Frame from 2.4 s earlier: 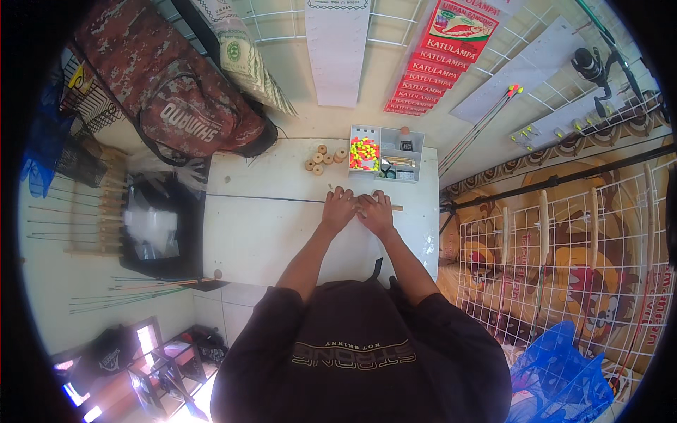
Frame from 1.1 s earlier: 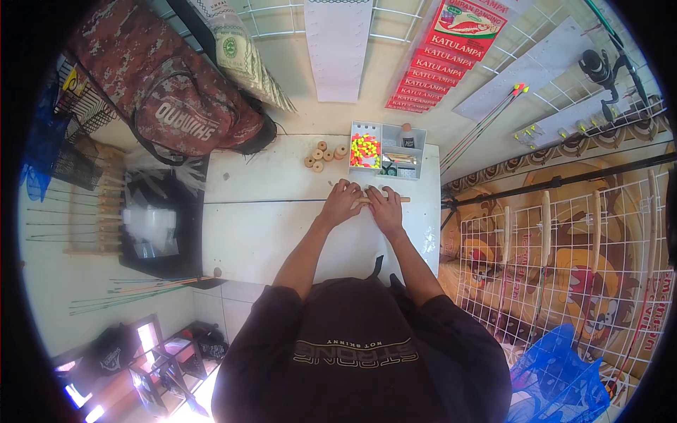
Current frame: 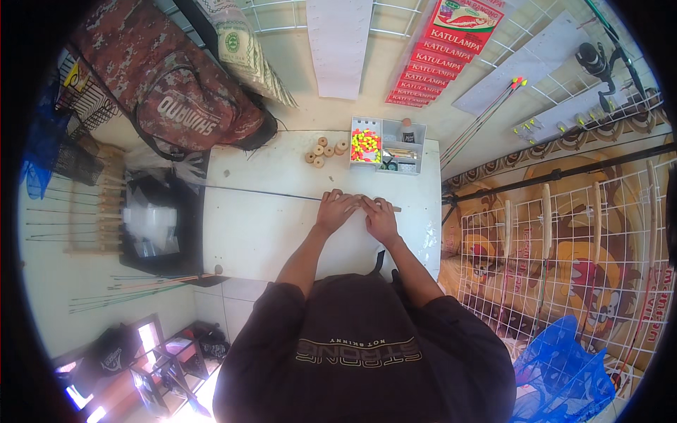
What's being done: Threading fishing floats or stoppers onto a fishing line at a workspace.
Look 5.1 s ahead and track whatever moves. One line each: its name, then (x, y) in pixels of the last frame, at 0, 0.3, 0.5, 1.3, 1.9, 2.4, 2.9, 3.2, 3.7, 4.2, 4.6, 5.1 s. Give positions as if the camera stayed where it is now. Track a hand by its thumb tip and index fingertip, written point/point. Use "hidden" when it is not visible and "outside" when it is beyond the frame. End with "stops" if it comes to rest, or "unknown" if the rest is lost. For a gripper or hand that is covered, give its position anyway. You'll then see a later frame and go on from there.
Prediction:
blue fishing rod with wooden handle: (299, 197) (299, 196) (300, 196) (302, 193) (298, 195) (299, 198) (301, 197) (298, 197) (298, 207) (295, 199) (289, 197) (280, 168)

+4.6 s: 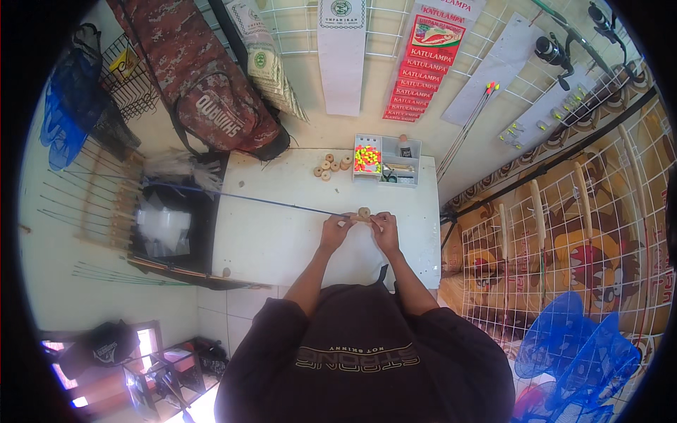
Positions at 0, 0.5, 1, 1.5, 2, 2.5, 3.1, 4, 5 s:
blue fishing rod with wooden handle: (299, 207) (292, 179) (341, 121) (348, 117) (371, 118) (379, 116) (353, 133) (384, 137) (465, 155)
left hand: (354, 222)/(351, 219) (356, 214)/(352, 210) (364, 208)/(363, 200) (368, 196)/(367, 192) (366, 195)/(365, 190) (366, 194)/(366, 189) (364, 181)/(364, 174) (387, 180)/(386, 172) (474, 166)/(475, 158)
right hand: (373, 225)/(371, 217) (368, 220)/(367, 212) (366, 215)/(367, 208) (368, 211)/(371, 204) (373, 203)/(373, 193) (368, 202)/(371, 195) (368, 200)/(370, 195) (389, 189)/(393, 182) (460, 186)/(462, 182)

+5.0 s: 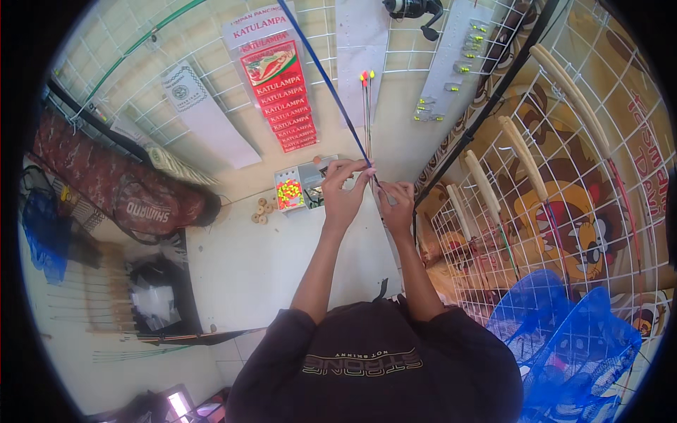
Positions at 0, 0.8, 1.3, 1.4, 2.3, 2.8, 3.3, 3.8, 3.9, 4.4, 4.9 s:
blue fishing rod with wooden handle: (366, 160) (379, 165) (393, 164) (391, 164) (389, 163) (385, 173) (392, 173) (387, 178) (384, 179) (380, 183) (387, 178)
left hand: (371, 172)/(369, 163) (380, 174)/(380, 168) (393, 168)/(390, 158) (393, 167)/(390, 157) (386, 169)/(385, 159) (387, 178)/(386, 170) (390, 182)/(391, 172) (389, 173)/(387, 161) (389, 173)/(387, 164) (383, 184)/(382, 178) (386, 187)/(387, 177)
right hand: (379, 190)/(380, 185) (384, 204)/(386, 197) (392, 201)/(393, 195) (391, 204)/(392, 197) (386, 195)/(386, 190) (396, 181)/(394, 173) (393, 174)/(394, 168) (387, 191)/(386, 186) (385, 195)/(384, 190) (389, 187)/(387, 176) (388, 175)/(388, 169)

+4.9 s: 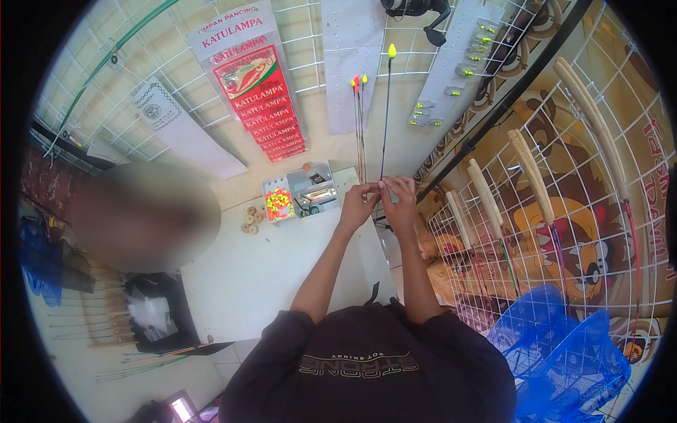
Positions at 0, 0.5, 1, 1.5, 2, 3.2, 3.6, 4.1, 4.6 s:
blue fishing rod with wooden handle: (381, 190) (378, 190) (375, 195) (372, 196) (368, 183) (364, 173) stops
left hand: (380, 196)/(381, 185) (374, 186)/(374, 176) (375, 183)/(375, 176) (371, 189)/(371, 183) (367, 186)/(362, 171) (358, 203)/(353, 187) (345, 214)/(340, 198) (327, 227)/(323, 214) (304, 239)/(302, 226)
right hand: (382, 185)/(382, 179) (382, 185)/(381, 177) (377, 198)/(376, 191) (374, 204)/(373, 197) (371, 201)/(370, 188) (370, 198)/(370, 179) (361, 205)/(361, 186) (348, 214)/(346, 196) (317, 231)/(313, 215)

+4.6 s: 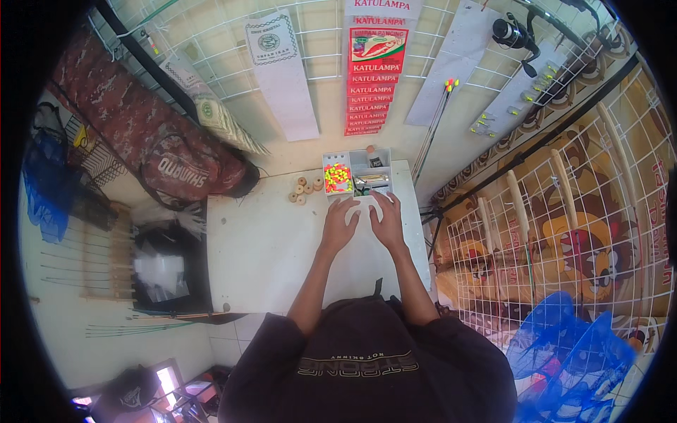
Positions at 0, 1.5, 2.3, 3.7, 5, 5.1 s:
left hand: (357, 214)/(357, 203) (338, 277)/(337, 267) (276, 315)/(275, 306) (198, 307)/(193, 300) (199, 306)/(198, 301) (200, 306)/(198, 302)
right hand: (373, 209)/(372, 193) (349, 276)/(351, 259) (292, 311)/(294, 295) (208, 314)/(203, 304) (207, 308)/(204, 303) (208, 307)/(205, 302)

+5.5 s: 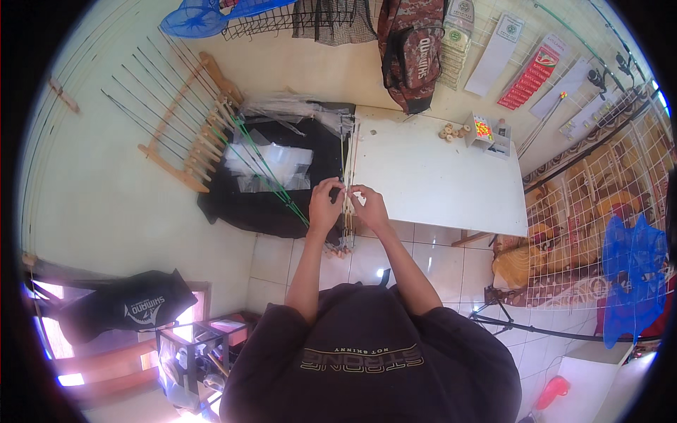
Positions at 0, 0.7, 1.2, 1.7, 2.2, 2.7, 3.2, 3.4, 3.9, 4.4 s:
thin pale yellow fishing rod: (349, 188) (353, 187) (360, 189) (364, 189) (368, 188) (372, 190) (376, 193) (380, 194) (398, 204) (416, 199)
bunch of multicolored fishing rods: (344, 183) (343, 180) (342, 183) (340, 183) (332, 180) (331, 179) (331, 184) (332, 186) (333, 193) (333, 193)
left hand: (344, 192)/(341, 186) (346, 185)/(343, 183) (346, 191)/(345, 188) (348, 192)/(347, 191) (342, 187)/(340, 184) (342, 194)/(330, 179) (341, 201)/(324, 188) (345, 206)/(335, 201) (382, 220)/(381, 210) (406, 223)/(408, 213)
right hand: (352, 195)/(352, 191) (355, 192)/(356, 188) (362, 192)/(360, 189) (366, 192)/(364, 188) (369, 190)/(367, 187) (374, 195)/(373, 189) (377, 198)/(376, 191) (380, 199)/(380, 192) (398, 209)/(397, 202) (419, 204)/(418, 196)

